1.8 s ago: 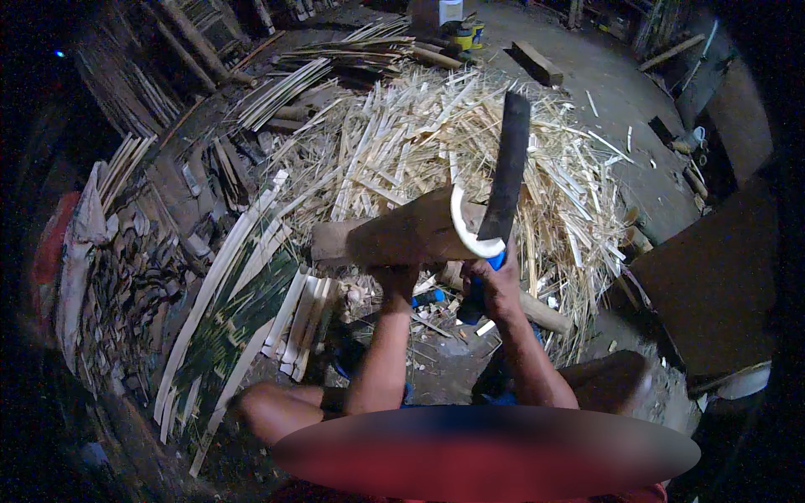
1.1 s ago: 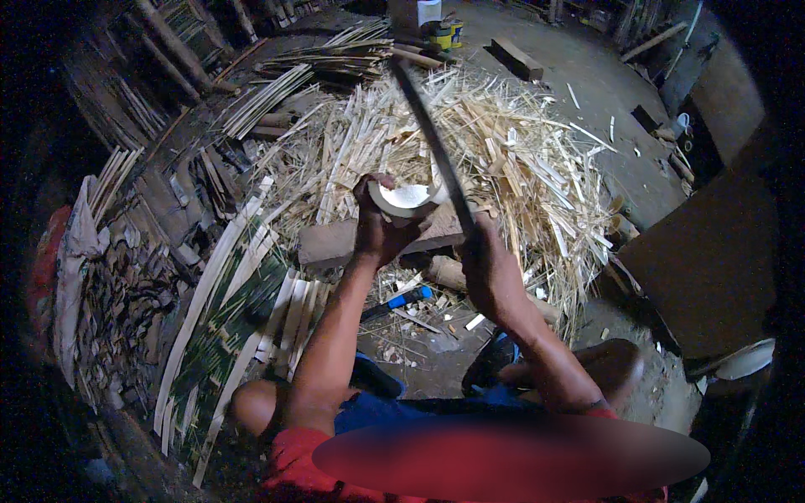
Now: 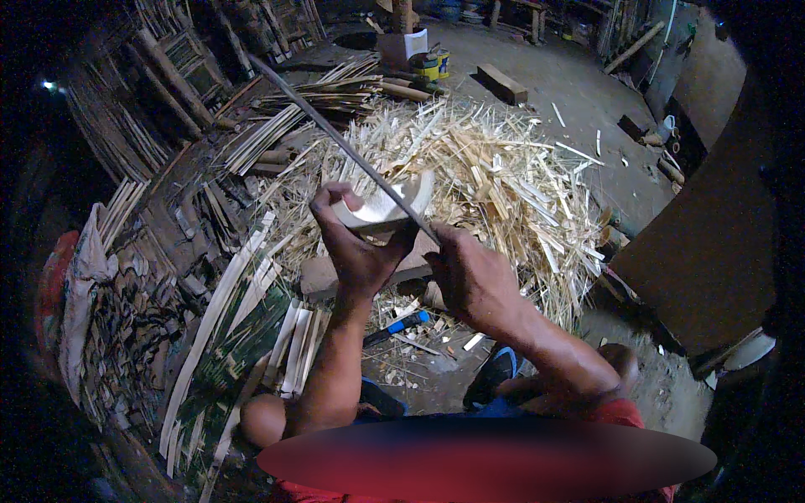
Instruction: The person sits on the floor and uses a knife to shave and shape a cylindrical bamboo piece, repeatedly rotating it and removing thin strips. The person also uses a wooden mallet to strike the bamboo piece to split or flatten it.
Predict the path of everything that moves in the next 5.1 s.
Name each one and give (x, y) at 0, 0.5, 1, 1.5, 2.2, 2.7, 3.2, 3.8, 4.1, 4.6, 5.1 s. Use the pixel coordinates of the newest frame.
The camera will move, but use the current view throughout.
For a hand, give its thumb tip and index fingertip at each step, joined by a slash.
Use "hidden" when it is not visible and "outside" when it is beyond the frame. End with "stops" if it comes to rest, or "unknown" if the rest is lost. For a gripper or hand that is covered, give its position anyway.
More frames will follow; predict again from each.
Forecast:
machete with blue handle: (377, 180) (409, 212) (408, 179) (391, 181) (442, 251) (441, 278) (432, 280) (435, 204) (408, 214) (420, 157) (401, 127)
half-round bamboo piece: (387, 216) (398, 234) (396, 218) (382, 217) (345, 353) (340, 368) (321, 333) (413, 240) (409, 239) (409, 205) (390, 184)
left hand: (415, 221)/(345, 192) (369, 239)/(299, 222) (361, 142)/(353, 142) (355, 130)/(341, 142) (311, 258)/(320, 268) (320, 361)/(306, 368) (306, 323)/(308, 318) (406, 260)/(407, 251) (398, 268)/(404, 255) (411, 240)/(401, 222) (331, 32)/(337, 31)
right hand: (433, 264)/(436, 236) (440, 243)/(446, 228) (436, 199)/(449, 183) (424, 211)/(433, 198) (458, 278)/(468, 275) (454, 310)/(463, 309) (440, 301)/(448, 294) (457, 273)/(454, 237) (436, 281)/(433, 241) (448, 241)/(462, 217) (448, 170)/(465, 158)

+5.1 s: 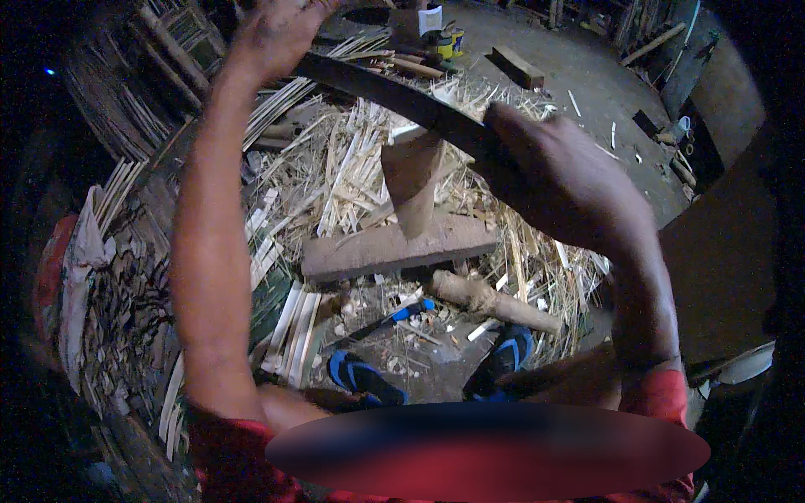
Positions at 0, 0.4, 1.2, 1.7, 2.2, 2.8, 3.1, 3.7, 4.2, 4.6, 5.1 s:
machete with blue handle: (421, 109) (404, 149) (414, 203) (428, 238) (397, 274) (447, 270) (447, 271) (434, 275) stops
half-round bamboo piece: (413, 182) (412, 199) (418, 206) (417, 195) (278, 293) (290, 319) (295, 330) (304, 348) hidden hidden hidden
narrow bamboo slat: (406, 193) (406, 193) (406, 193) (406, 193) (406, 193) (409, 190) (373, 187) (296, 328) hidden hidden hidden
green bamboo tube: hidden hidden hidden hidden hidden hidden hidden hidden (632, 236) (635, 249) (646, 195)
left hand: outside (314, 72)/(312, 77) (378, 125)/(360, 139) (435, 197)/(418, 182) (279, 246)/(269, 237) (393, 217)/(388, 207) (362, 218)/(352, 204) (381, 274)/(379, 266) (576, 245)/(578, 243) (601, 235)/(600, 235) (607, 188)/(609, 193)
right hand: (475, 164)/(494, 151) (470, 200)/(479, 182) (457, 229)/(462, 219) (439, 262)/(444, 247) (411, 305)/(424, 300) (442, 303)/(447, 304) (438, 305)/(445, 304) (462, 261)/(467, 271) (600, 234)/(595, 239) (608, 233)/(607, 255) (614, 198)/(611, 203)

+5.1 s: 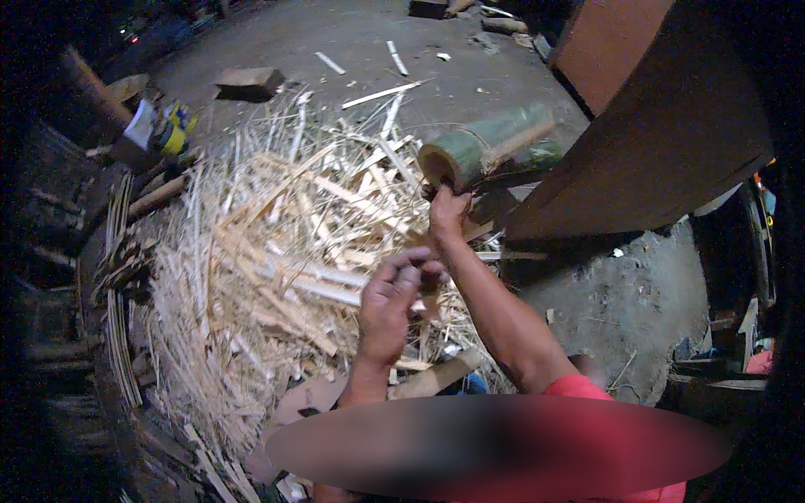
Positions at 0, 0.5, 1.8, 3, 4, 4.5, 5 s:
machete with blue handle: (336, 427) (336, 427) (291, 446) (223, 430) (253, 433) (269, 436) (271, 441)
green bamboo tube: (488, 147) (195, 453) outside outside outside stops
left hand: (412, 268)/(424, 254) (186, 461)/(166, 399) outside (251, 502)/(206, 499) outside stops
right hand: (444, 179)/(445, 183) (320, 411)/(282, 386) (317, 452)/(309, 436) (294, 453)/(288, 440) (302, 448)/(300, 433) (314, 445)/(307, 429) (320, 451)/(308, 435)

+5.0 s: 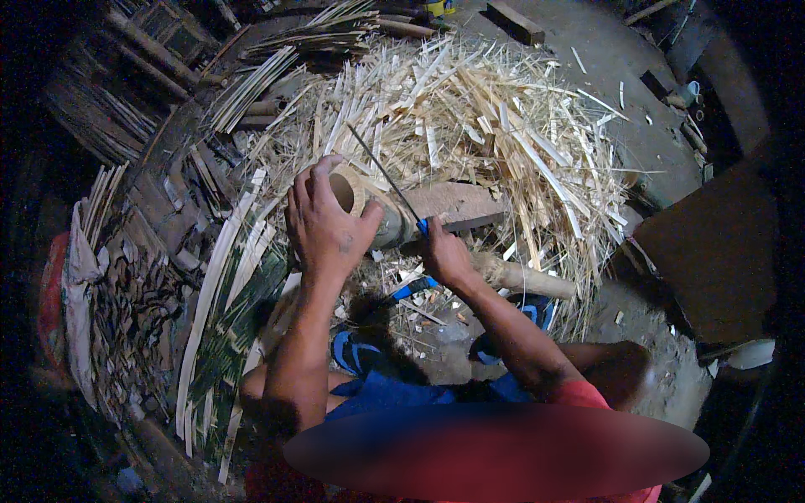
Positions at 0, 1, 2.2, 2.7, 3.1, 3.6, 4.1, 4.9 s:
machete with blue handle: (400, 196) (399, 183) (421, 238) (409, 225) (406, 222) (391, 225) (356, 230) (430, 246)
green bamboo tube: (362, 207) (363, 206) (370, 226) (368, 237) (363, 233) (354, 229) (354, 223) (349, 214)
left hand: (367, 203)/(334, 159) (364, 195)/(330, 155) (353, 232)/(333, 176) (347, 239)/(329, 204) (344, 234)/(327, 204) (336, 216)/(315, 196) (321, 196)/(308, 189) (342, 220)/(327, 166)
right hand: (425, 243)/(431, 222) (422, 252)/(432, 232) (424, 271)/(432, 262) (415, 254)/(421, 258) (412, 253)/(422, 258) (399, 261)/(406, 262) (386, 273)/(392, 275) (427, 270)/(433, 280)

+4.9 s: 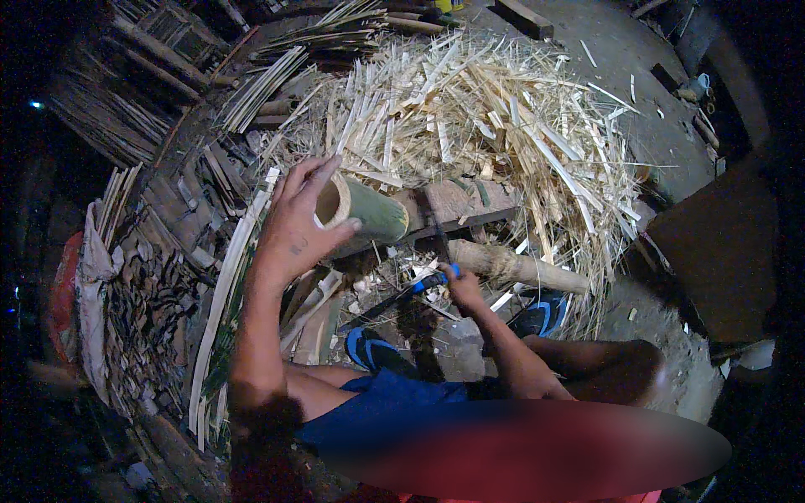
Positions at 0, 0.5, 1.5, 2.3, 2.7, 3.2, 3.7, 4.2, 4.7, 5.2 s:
machete with blue handle: (443, 241) (440, 219) (409, 220) (376, 216) (388, 222) (502, 228) (400, 200) (442, 219) (436, 209) (421, 203)
green bamboo tube: (360, 210) (384, 205) (379, 209) (368, 213) (364, 213) (369, 214) (403, 219) (405, 209) (396, 209) (387, 205)
left hand: (353, 215)/(338, 163) (368, 198)/(346, 168) (346, 188)/(330, 178) (327, 181)/(320, 180) (322, 173)/(314, 175) (353, 206)/(332, 164) (395, 212)/(373, 185) (392, 200)/(370, 178) (377, 185)/(361, 178) (360, 166)/(349, 165)
right hand: (441, 266)/(446, 275) (451, 261)/(461, 249) (428, 256)/(437, 243) (409, 265)/(419, 250) (408, 263)/(417, 251) (484, 265)/(493, 262) (437, 255)/(447, 239) (437, 254)/(445, 242) (437, 243)/(448, 232) (426, 249)/(439, 235)

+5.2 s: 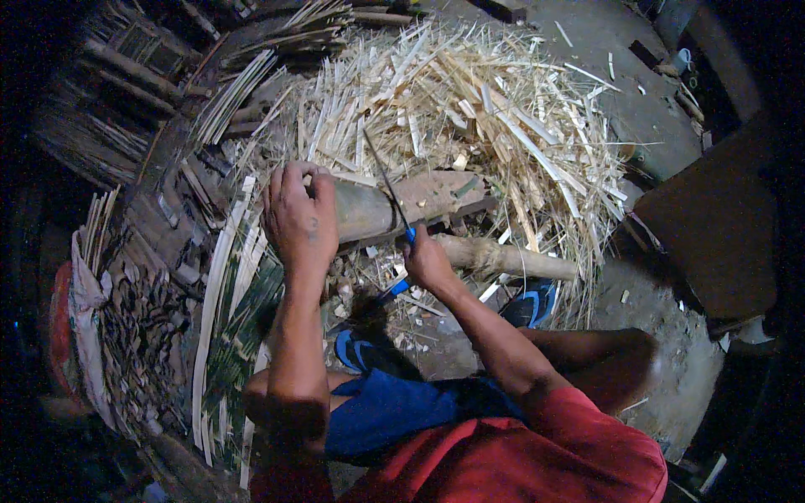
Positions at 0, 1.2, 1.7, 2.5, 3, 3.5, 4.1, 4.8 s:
machete with blue handle: (395, 201) (395, 208) (376, 219) (404, 218) (462, 208) (370, 202) (348, 202) (337, 189)
green bamboo tube: (352, 211) (346, 235) (349, 224) (345, 212) (355, 176) (354, 187) (349, 194) (349, 194)
left hand: (320, 174)/(310, 174) (338, 229)/(305, 206) (322, 214)/(300, 200) (334, 210)/(300, 171) (360, 172)/(302, 111) (358, 194)/(310, 140) (325, 208)/(291, 164) (329, 210)/(296, 181)
right hand: (404, 249)/(416, 233) (409, 253)/(416, 237) (400, 262)/(407, 241) (410, 251)/(421, 240) (474, 277)/(479, 243) (425, 283)/(409, 219) (419, 271)/(385, 213) (419, 275)/(387, 216)

